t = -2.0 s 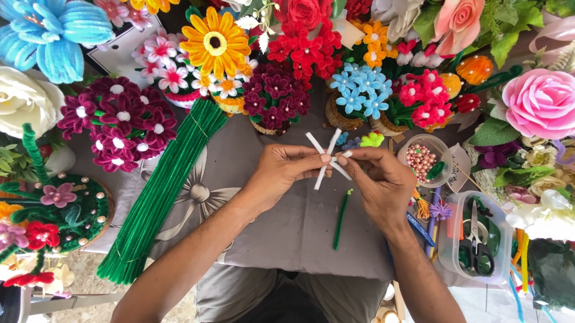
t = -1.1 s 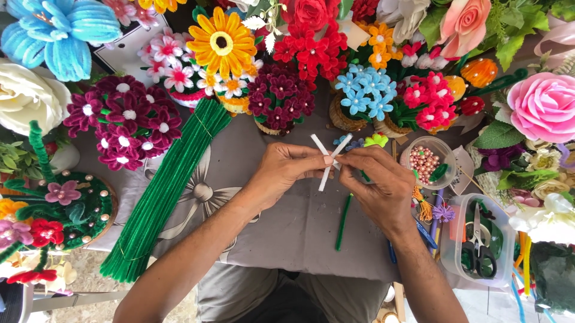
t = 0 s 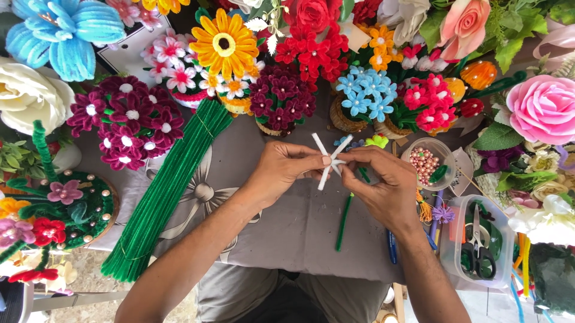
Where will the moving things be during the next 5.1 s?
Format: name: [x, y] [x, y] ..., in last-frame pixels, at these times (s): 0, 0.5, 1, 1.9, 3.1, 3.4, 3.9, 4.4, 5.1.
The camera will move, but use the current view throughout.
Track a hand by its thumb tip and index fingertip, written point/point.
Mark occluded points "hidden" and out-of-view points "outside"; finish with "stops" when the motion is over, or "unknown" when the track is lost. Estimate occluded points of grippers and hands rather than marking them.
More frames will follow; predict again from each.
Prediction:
white pipe cleaner flower: [330, 161] [331, 167] [331, 174] [334, 179] [334, 176] [334, 178] [333, 177] [334, 183] [330, 162]
left hand: [331, 161]/[331, 156] [329, 166]/[332, 165] [330, 172]/[334, 172] [338, 183]/[334, 176] [334, 178]/[334, 172] [335, 180]/[333, 174] [336, 180]/[331, 171] [337, 190]/[336, 178] [335, 164]/[333, 154]
right hand: [340, 164]/[339, 156] [342, 173]/[336, 168] [346, 182]/[335, 179] [339, 183]/[339, 184] [347, 183]/[340, 176] [338, 182]/[336, 178] [341, 179]/[342, 186] [345, 183]/[343, 191] [351, 170]/[349, 164]

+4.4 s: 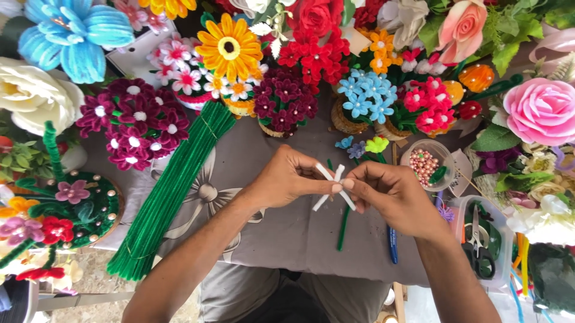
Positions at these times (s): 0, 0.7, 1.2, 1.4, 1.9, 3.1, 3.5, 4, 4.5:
white pipe cleaner flower: [336, 184] [332, 163] [337, 167] [332, 162] [333, 164] [333, 169] stops
left hand: [339, 191]/[338, 179] [337, 165]/[335, 155] [338, 169]/[335, 159] [334, 162]/[331, 154] [339, 165]/[335, 156] [337, 169]/[337, 163] [334, 171]/[335, 162] [333, 173]/[332, 165] [330, 173]/[333, 170]
right hand: [347, 183]/[345, 191] [352, 171]/[351, 165] [350, 165]/[351, 162] [346, 160]/[348, 161] [344, 161]/[345, 151] [345, 164]/[341, 168] [344, 167]/[340, 167] [340, 172]/[339, 167] [337, 172]/[335, 170]

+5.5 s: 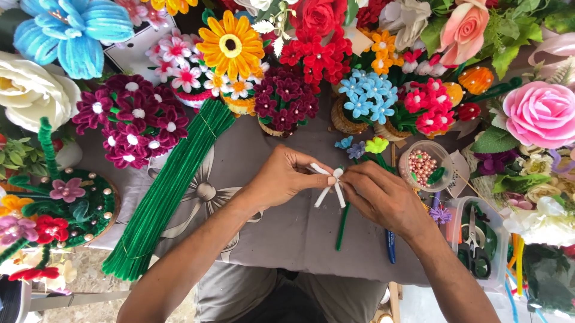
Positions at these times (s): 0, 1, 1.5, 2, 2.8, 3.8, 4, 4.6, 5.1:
white pipe cleaner flower: [333, 180] [333, 178] [334, 182] [338, 171] stops
left hand: [336, 186]/[333, 172] [333, 180]/[331, 171] [338, 187]/[335, 175] [334, 176]/[335, 163] [339, 172]/[337, 160] [338, 173]/[337, 166] stops
right hand: [342, 182]/[339, 178] [344, 180]/[340, 171] [343, 185]/[338, 183] [347, 172]/[344, 173] [349, 173]/[343, 171] [347, 175]/[343, 179] [348, 175]/[343, 176] [349, 177]/[345, 176] [347, 170]/[353, 164]

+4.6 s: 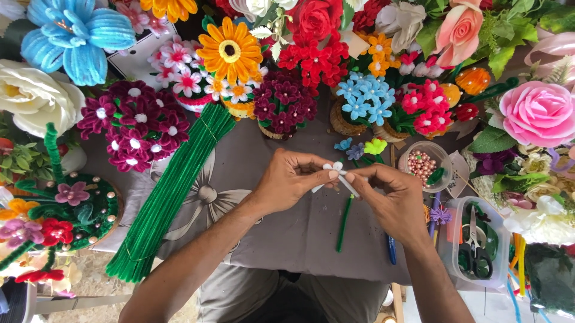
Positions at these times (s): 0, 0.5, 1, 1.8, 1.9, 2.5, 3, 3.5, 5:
white pipe cleaner flower: [335, 173] [336, 172] [333, 170] [331, 172] [331, 172] [332, 174] [330, 177] [331, 181] [338, 186]
left hand: [337, 175]/[338, 167] [337, 175]/[337, 168] [333, 170]/[336, 164] [332, 173]/[333, 166] [334, 174]/[335, 167] [333, 176]/[334, 168] [332, 180]/[334, 174] [330, 182]/[332, 180] [338, 193]/[339, 181]
right hand: [349, 178]/[345, 177] [347, 171]/[353, 166] [349, 168]/[348, 165] [347, 172]/[343, 172] [346, 173]/[343, 173] [342, 175]/[342, 177] [338, 182]/[335, 176] [352, 189]/[335, 187] [348, 191]/[343, 198]

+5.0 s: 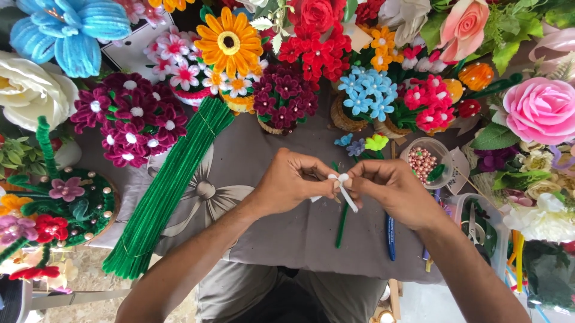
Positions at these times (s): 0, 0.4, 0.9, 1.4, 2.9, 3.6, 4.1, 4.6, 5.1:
white pipe cleaner flower: [339, 182] [336, 178] [338, 182] [340, 168] [336, 171] [338, 172] [336, 175] [336, 175] [333, 180]
left hand: [339, 189]/[340, 177] [336, 181]/[338, 174] [340, 187]/[339, 175] [338, 169]/[339, 160] [338, 175]/[338, 164] [338, 172]/[339, 166] [334, 172]/[336, 166] [334, 174]/[335, 168] [332, 178]/[336, 174]
right hand: [348, 187]/[344, 194] [351, 183]/[345, 176] [346, 185]/[345, 185] [350, 173]/[345, 166] [348, 167]/[354, 164] [348, 169]/[348, 165] [347, 173]/[346, 165] [345, 177]/[346, 168] [345, 178]/[339, 180]

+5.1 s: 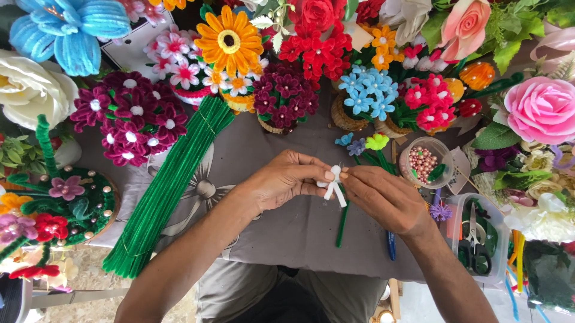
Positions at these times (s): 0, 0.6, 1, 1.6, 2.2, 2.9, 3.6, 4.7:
white pipe cleaner flower: [333, 179] [336, 180] [336, 183] [341, 186] [341, 183] [342, 188] [345, 181] [337, 170]
left hand: [332, 178]/[336, 173] [334, 180]/[339, 174] [333, 183]/[338, 177] [339, 189]/[342, 177] [338, 184]/[340, 172] [339, 190]/[341, 179] [343, 183]/[342, 171] [336, 171]/[334, 161]
right hand: [346, 178]/[340, 179] [347, 181]/[338, 183] [344, 189]/[341, 187] [346, 185]/[343, 193] [353, 179]/[347, 187] [348, 186]/[344, 187] [353, 176]/[348, 180] [343, 186]/[343, 193]

